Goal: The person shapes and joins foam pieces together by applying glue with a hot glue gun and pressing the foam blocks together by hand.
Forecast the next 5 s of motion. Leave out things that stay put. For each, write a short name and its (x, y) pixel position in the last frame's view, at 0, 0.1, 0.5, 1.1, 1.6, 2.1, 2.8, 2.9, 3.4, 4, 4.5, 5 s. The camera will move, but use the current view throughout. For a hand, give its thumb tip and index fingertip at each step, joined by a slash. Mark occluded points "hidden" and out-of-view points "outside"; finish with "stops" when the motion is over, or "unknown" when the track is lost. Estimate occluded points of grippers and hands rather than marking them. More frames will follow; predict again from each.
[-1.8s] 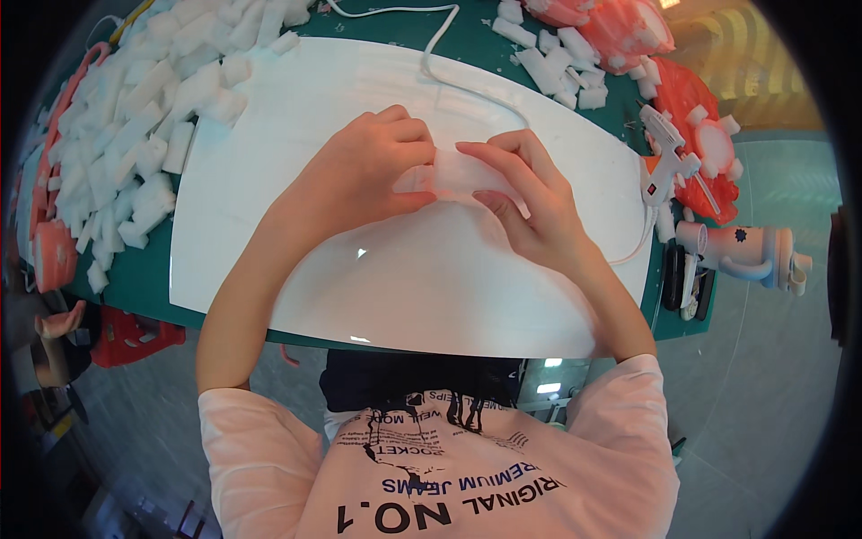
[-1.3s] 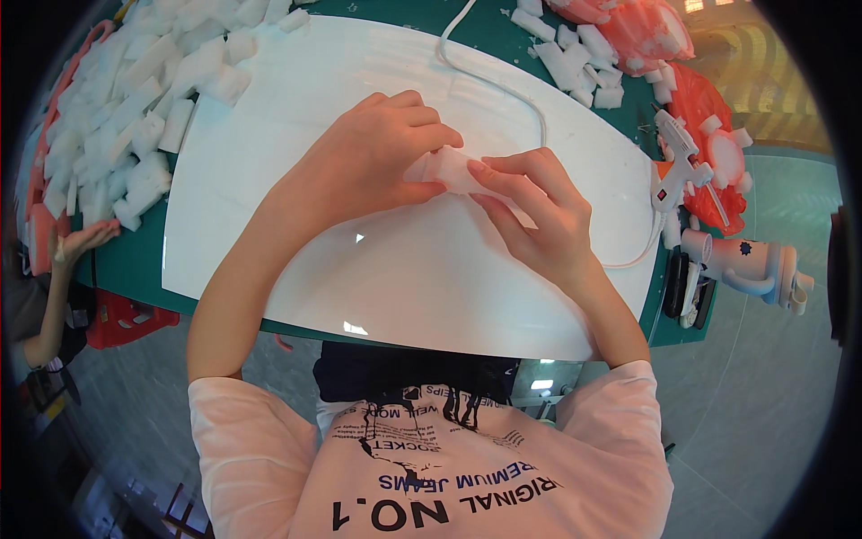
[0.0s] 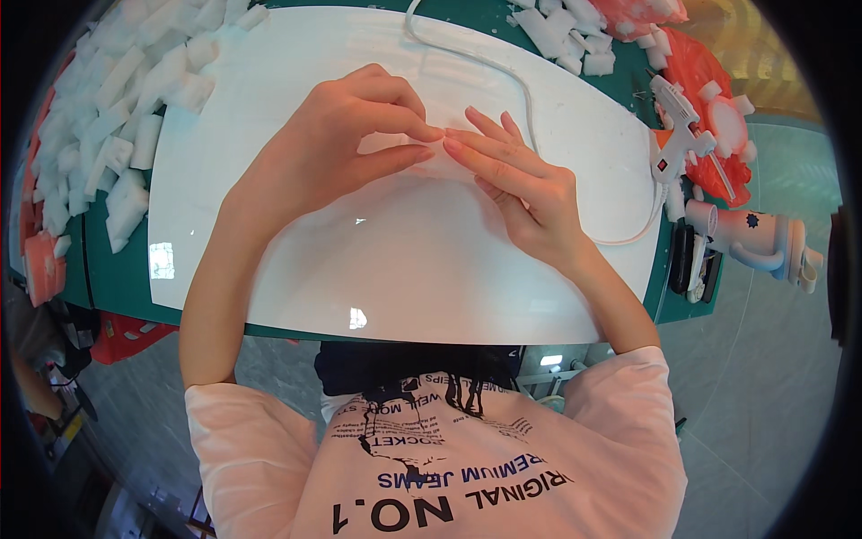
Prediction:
white foam block: (465, 156) (465, 157) (473, 160) (472, 160) (466, 162) (466, 163) (471, 158) (473, 158) (463, 151) (506, 139) (445, 155) (449, 153)
left hand: (411, 154)/(431, 138) (413, 154)/(434, 139) (423, 160)/(444, 141) (410, 154)/(420, 140) (407, 154)/(413, 140) (410, 154)/(411, 141) (411, 152)/(417, 141) (414, 151)/(420, 141) (391, 166)/(404, 135) stops
right hand: (477, 173)/(442, 147) (479, 172)/(443, 147) (481, 172)/(451, 154) (488, 168)/(440, 151) (482, 170)/(434, 156) (483, 172)/(436, 156) (475, 175)/(445, 153) (472, 178)/(447, 156) (472, 172)/(452, 131) (508, 159)/(493, 113) (467, 175)/(450, 153) (473, 164)/(456, 144)

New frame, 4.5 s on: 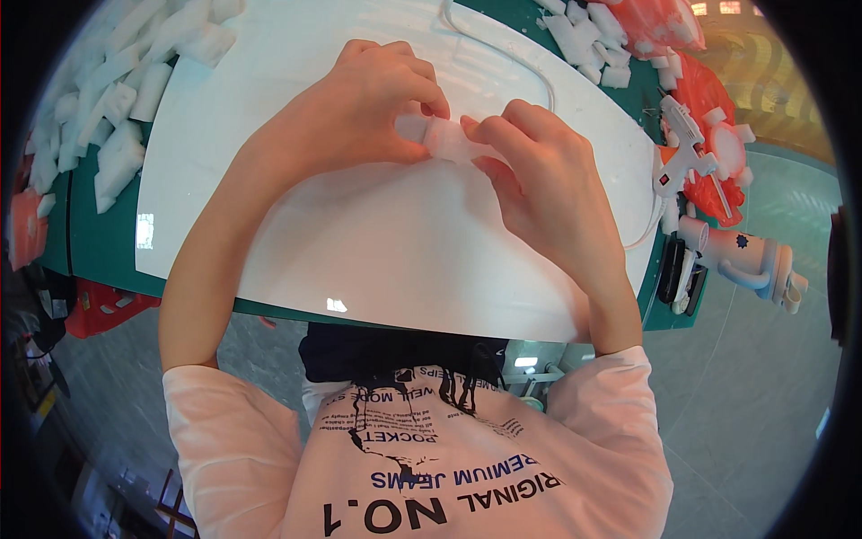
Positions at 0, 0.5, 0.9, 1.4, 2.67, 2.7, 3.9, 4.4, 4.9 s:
long white foam piece with pink patch: (431, 139) (432, 138) (443, 140) (437, 141) (432, 142) (431, 141) (452, 143) (430, 140) (455, 145)
white foam block: (471, 143) (474, 142) (484, 130) (470, 131) (476, 143) (477, 143) (521, 95) (478, 147) (505, 127)
right hand: (490, 166)/(479, 140) (495, 156)/(483, 133) (509, 140)/(497, 113) (503, 155)/(480, 129) (496, 152)/(498, 132) (498, 152)/(503, 132) (522, 135)/(521, 98) (466, 169)/(469, 161) (491, 166)/(492, 128)

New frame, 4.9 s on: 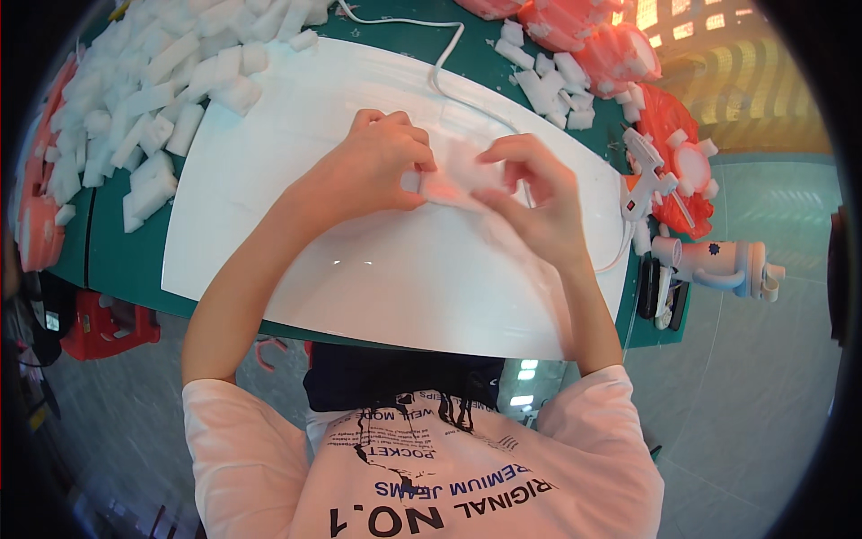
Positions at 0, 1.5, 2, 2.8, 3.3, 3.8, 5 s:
long white foam piece with pink patch: (443, 190) (424, 183) (419, 184) (448, 187) (440, 183) stops
white foam block: (482, 172) (463, 186) (454, 186) (506, 157) (487, 187) (499, 198) (494, 198)
right hand: (472, 205)/(472, 174) (461, 190)/(451, 182) (456, 192)/(449, 191) (502, 174)/(506, 133) (488, 201)/(485, 187) (491, 211)/(486, 205) (496, 206)/(490, 203)

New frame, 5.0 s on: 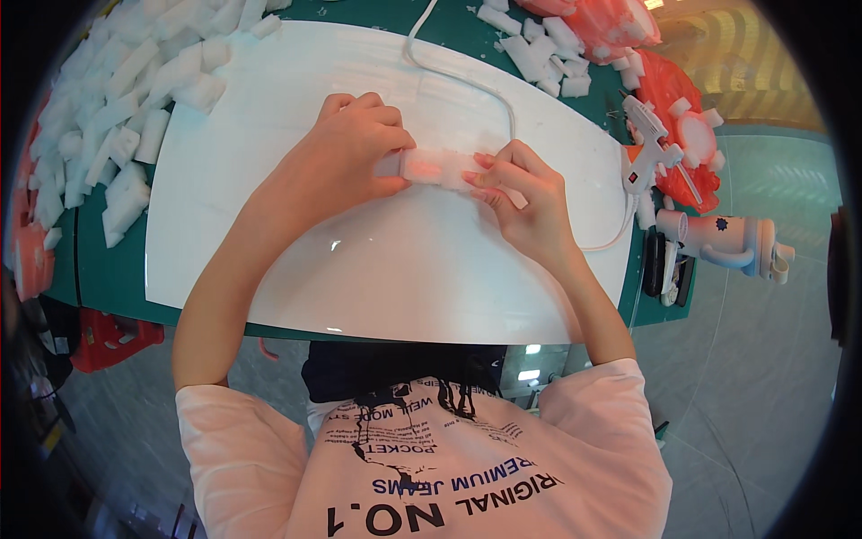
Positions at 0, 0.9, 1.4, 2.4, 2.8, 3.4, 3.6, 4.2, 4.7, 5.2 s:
white foam block: (482, 178) (473, 177) (454, 163) (442, 166) (472, 156) (453, 140) (458, 137) hidden hidden hidden
left hand: (391, 180)/(401, 153) (397, 181)/(404, 157) (396, 182)/(401, 156) (398, 181)/(401, 158) (405, 169)/(405, 158) (419, 151)/(411, 136) (427, 147)/(420, 133) (470, 126)/(476, 105) (476, 90)/(472, 77) (465, 87)/(460, 75)
right hand: (486, 187)/(478, 184) (486, 188)/(480, 187) (468, 181)/(453, 175) (454, 188)/(426, 178) (473, 158)/(461, 146) (470, 152)/(460, 149) (474, 151)/(462, 145) (525, 119)/(520, 111) (548, 82)/(545, 69) (547, 83)/(547, 68)

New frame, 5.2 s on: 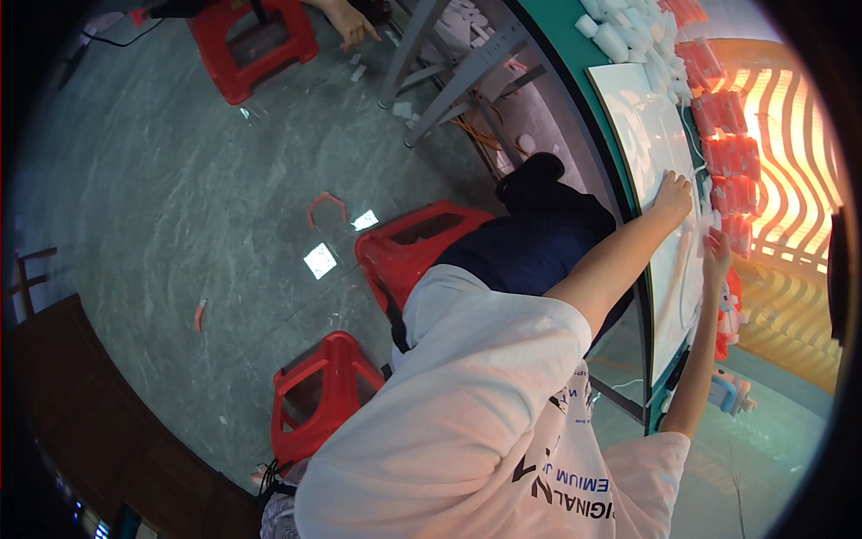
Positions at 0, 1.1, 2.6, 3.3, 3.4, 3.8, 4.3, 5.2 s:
left hand: (678, 206)/(678, 200) (673, 180)/(669, 154) (686, 179)/(678, 161) (685, 191)/(679, 170) (683, 187)/(678, 167) stops
right hand: (703, 234)/(707, 228) (704, 264)/(702, 254) (701, 270)/(692, 254) (699, 270)/(689, 255) (699, 269)/(689, 254) (699, 272)/(693, 258) (696, 274)/(687, 259) (692, 271)/(683, 255)

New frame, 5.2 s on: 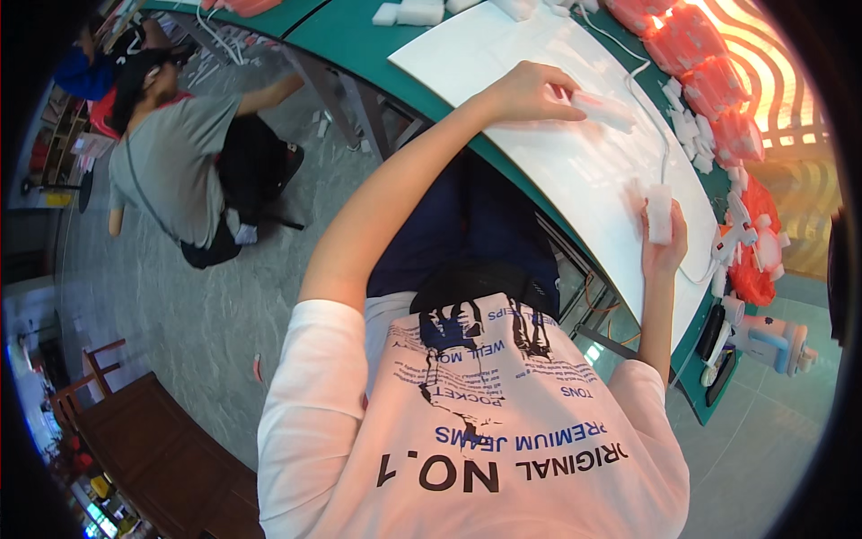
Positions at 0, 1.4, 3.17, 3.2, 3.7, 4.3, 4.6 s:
long white foam piece with pink patch: (597, 105) hidden (583, 165) (582, 164) (584, 166) (578, 156) (578, 162)
white foam block: (659, 214) (673, 196) (667, 223) (668, 221) (664, 241) (657, 237) (656, 237)
left hand: (581, 119)/(575, 94) (577, 104)/(564, 88) (558, 160)/(551, 132) (560, 163)/(552, 134) (566, 170)/(558, 142) (562, 172)/(555, 138) (562, 178)/(558, 144)
right hand: (675, 210)/(659, 193) (685, 193)/(669, 177) (680, 220)/(662, 200) (682, 223)/(664, 204) (679, 239)/(662, 219) (673, 234)/(655, 214) (673, 235)/(655, 215)

